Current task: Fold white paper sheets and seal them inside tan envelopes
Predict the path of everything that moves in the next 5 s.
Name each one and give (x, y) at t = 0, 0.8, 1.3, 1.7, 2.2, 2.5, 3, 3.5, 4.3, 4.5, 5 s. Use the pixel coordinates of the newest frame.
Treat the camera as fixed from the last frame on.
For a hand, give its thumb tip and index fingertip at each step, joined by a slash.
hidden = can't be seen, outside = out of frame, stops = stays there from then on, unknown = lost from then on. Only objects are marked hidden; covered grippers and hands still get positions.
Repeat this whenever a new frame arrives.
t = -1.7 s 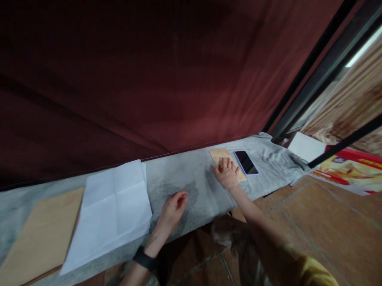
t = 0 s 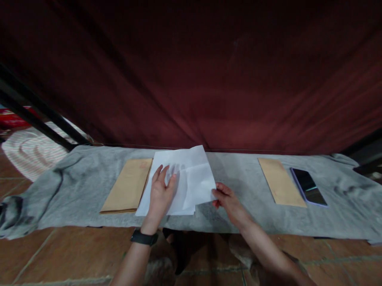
creased white paper sheet: (190, 178) (227, 193) (233, 187) (245, 145) (228, 165) (228, 181) (225, 187) stops
left hand: (174, 175)/(169, 167) (204, 177)/(204, 179) (218, 178)/(215, 175) (228, 145)/(223, 142) (213, 178)/(220, 173) (212, 193)/(218, 188) (213, 189)/(220, 181) (238, 229)/(242, 206) (222, 218)/(233, 203) (225, 220)/(231, 204) (226, 220)/(235, 205)
right hand: (208, 191)/(206, 190) (257, 208)/(254, 206) (254, 180)/(253, 177) (277, 151)/(272, 144) (256, 181)/(252, 174) (263, 208)/(243, 194) (260, 216)/(240, 201) (263, 218)/(241, 198) (246, 193)/(238, 182) (223, 195)/(217, 185) (232, 181)/(229, 170)

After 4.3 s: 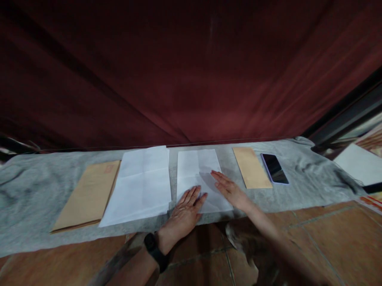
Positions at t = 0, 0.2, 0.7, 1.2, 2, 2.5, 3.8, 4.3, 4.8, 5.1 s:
left hand: (196, 212)/(207, 196) (200, 214)/(205, 197) (200, 213)/(208, 198) (200, 213)/(209, 199) (199, 214)/(208, 199) (199, 213)/(207, 198) (183, 192)/(183, 182) (166, 200)/(173, 189) (194, 215)/(200, 195) (197, 218)/(207, 197)
right hand: (217, 185)/(210, 175) (196, 190)/(191, 180) (207, 174)/(204, 163) (192, 180)/(188, 170) (201, 167)/(199, 155) (213, 219)/(206, 196) (215, 214)/(208, 199) (216, 212)/(208, 199) (218, 209)/(209, 197) (220, 217)/(212, 196)

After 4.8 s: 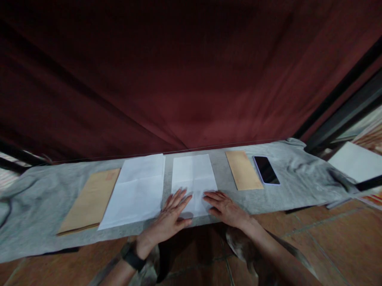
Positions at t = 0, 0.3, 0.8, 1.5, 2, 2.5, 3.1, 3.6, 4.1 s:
left hand: (187, 217)/(193, 198) (190, 221)/(199, 200) (184, 220)/(198, 202) (176, 214)/(189, 200) (176, 211)/(185, 196) (177, 199)/(181, 195) (175, 188)/(172, 179) (175, 188)/(172, 178) (175, 189)/(176, 181)
right hand: (210, 212)/(202, 200) (213, 219)/(205, 199) (215, 218)/(206, 201) (224, 199)/(209, 186) (217, 205)/(208, 201) (215, 195)/(210, 193) (216, 185)/(215, 183) stops

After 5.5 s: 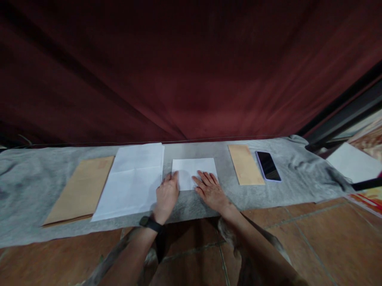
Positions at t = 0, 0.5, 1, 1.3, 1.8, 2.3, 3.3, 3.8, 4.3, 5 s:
left hand: (175, 181)/(176, 174) (201, 184)/(199, 173) (199, 187)/(198, 175) (199, 187)/(199, 175) (200, 189)/(199, 176) (204, 197)/(201, 180) (196, 195)/(210, 188) (199, 199)/(205, 191) (200, 197)/(202, 184) (196, 195)/(201, 181)
right hand: (196, 189)/(193, 179) (201, 187)/(196, 176) (215, 176)/(214, 167) (217, 175)/(218, 169) (214, 178)/(213, 181) (212, 187)/(210, 186) (223, 176)/(223, 167) (203, 182)/(198, 175) (209, 180)/(208, 169) (203, 190)/(200, 178)

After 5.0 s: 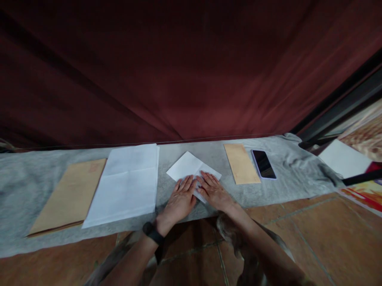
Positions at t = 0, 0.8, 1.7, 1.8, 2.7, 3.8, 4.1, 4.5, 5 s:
left hand: (192, 196)/(197, 182) (192, 173)/(190, 163) (186, 180)/(182, 168) (199, 192)/(197, 178) (207, 209)/(205, 191) (190, 186)/(184, 174) (192, 184)/(187, 170) (207, 204)/(203, 185) (208, 205)/(205, 191)
right hand: (199, 191)/(197, 179) (199, 192)/(197, 179) (203, 195)/(203, 178) (206, 191)/(205, 177) (216, 175)/(216, 175) (215, 179)/(214, 181) (214, 179)/(213, 180) (218, 181)/(217, 183) (190, 182)/(184, 176)

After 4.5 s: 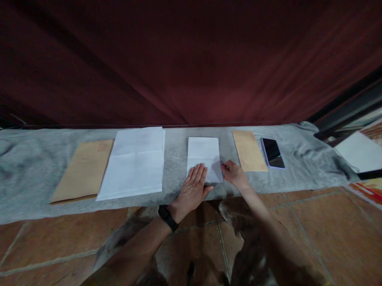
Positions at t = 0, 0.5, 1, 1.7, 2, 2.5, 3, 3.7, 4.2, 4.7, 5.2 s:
left hand: (211, 188)/(208, 170) (212, 189)/(209, 175) (211, 188)/(212, 173) (189, 169)/(189, 160) (190, 171)/(192, 164) (190, 173)/(192, 167) (192, 163)/(192, 168) (190, 157)/(189, 161) (188, 160)/(190, 159) (187, 156)/(188, 158) (187, 155)/(187, 157)
right hand: (223, 167)/(222, 169) (195, 166)/(190, 160) (195, 149)/(191, 142) (213, 168)/(207, 160) (225, 171)/(210, 163) (221, 172)/(212, 167) (220, 161)/(219, 166) (217, 155)/(219, 159) (216, 153)/(217, 157) (216, 151)/(217, 155) (217, 153)/(216, 154)

